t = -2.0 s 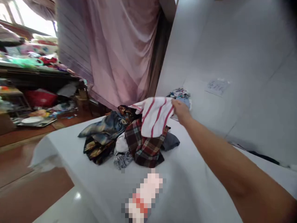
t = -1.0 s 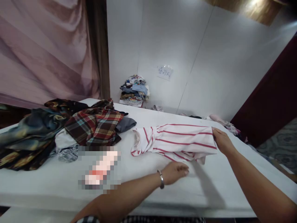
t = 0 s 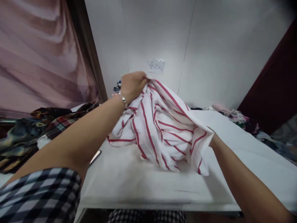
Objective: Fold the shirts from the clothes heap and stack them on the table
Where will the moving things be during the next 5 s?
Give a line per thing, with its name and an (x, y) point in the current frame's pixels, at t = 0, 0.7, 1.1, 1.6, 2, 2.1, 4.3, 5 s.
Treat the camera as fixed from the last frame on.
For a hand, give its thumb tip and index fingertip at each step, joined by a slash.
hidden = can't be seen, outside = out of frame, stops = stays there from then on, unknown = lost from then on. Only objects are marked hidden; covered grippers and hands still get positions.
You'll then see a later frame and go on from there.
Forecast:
white shirt with red stripes: (160, 127) (164, 146) (169, 142) (166, 146) (162, 148) (161, 148) (157, 152) (162, 144)
left hand: (145, 82)/(144, 80) (148, 140)/(145, 144) (146, 142)/(145, 143) (141, 131)/(136, 126) (142, 137)/(139, 130) (139, 138)/(136, 132) (154, 137)/(155, 136) (154, 156)/(152, 163)

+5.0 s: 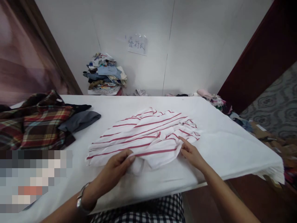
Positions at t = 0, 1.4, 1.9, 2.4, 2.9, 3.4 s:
white shirt with red stripes: (146, 139) hidden (146, 132) (146, 134) (148, 145) (143, 147)

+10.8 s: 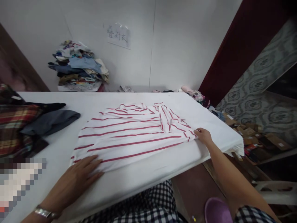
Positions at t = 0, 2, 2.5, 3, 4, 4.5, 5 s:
white shirt with red stripes: (135, 133) (129, 137) (133, 135) (132, 136) (137, 133) (141, 133) (134, 133)
left hand: (100, 172)/(103, 161) (86, 167)/(87, 158) (84, 159)/(84, 155) (89, 148)/(88, 142) (166, 114)/(170, 114) (160, 96)/(160, 99) (149, 78)/(145, 82)
right hand: (195, 130)/(195, 131) (184, 126)/(184, 126) (191, 127)/(190, 127) (177, 128)/(173, 125) (175, 133)/(173, 134) (175, 132)/(173, 129) (175, 131)/(174, 129)

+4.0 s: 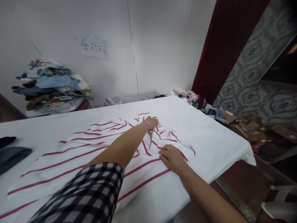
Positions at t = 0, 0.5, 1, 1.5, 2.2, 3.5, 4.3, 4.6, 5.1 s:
white shirt with red stripes: (118, 158) (118, 161) (102, 168) (105, 165) (100, 169) (104, 167) (114, 167) (119, 164) (106, 168)
left hand: (153, 127)/(158, 126) (139, 108)/(140, 111) (105, 92)/(105, 97) outside outside outside (82, 133)/(83, 131) (94, 130)/(92, 128) (83, 110)/(87, 110)
right hand: (161, 155)/(159, 157) (160, 154)/(159, 149) (161, 152)/(161, 148) (165, 149)/(164, 138) (173, 154)/(173, 153) (180, 157)/(178, 156) (148, 162)/(148, 151) stops

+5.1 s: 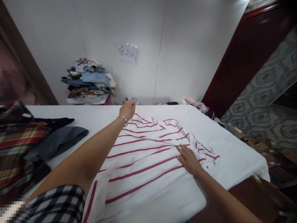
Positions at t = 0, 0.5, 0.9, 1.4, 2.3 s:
white shirt with red stripes: (146, 155) (149, 155) (148, 152) (145, 162) (150, 156)
left hand: (133, 106)/(134, 105) (133, 119)/(128, 116) (138, 108)/(139, 108) (169, 144)/(181, 141) (120, 130)/(125, 122)
right hand: (178, 157)/(176, 148) (178, 158)/(176, 149) (178, 157)/(176, 148) (178, 143)/(172, 138) (202, 80)/(194, 85)

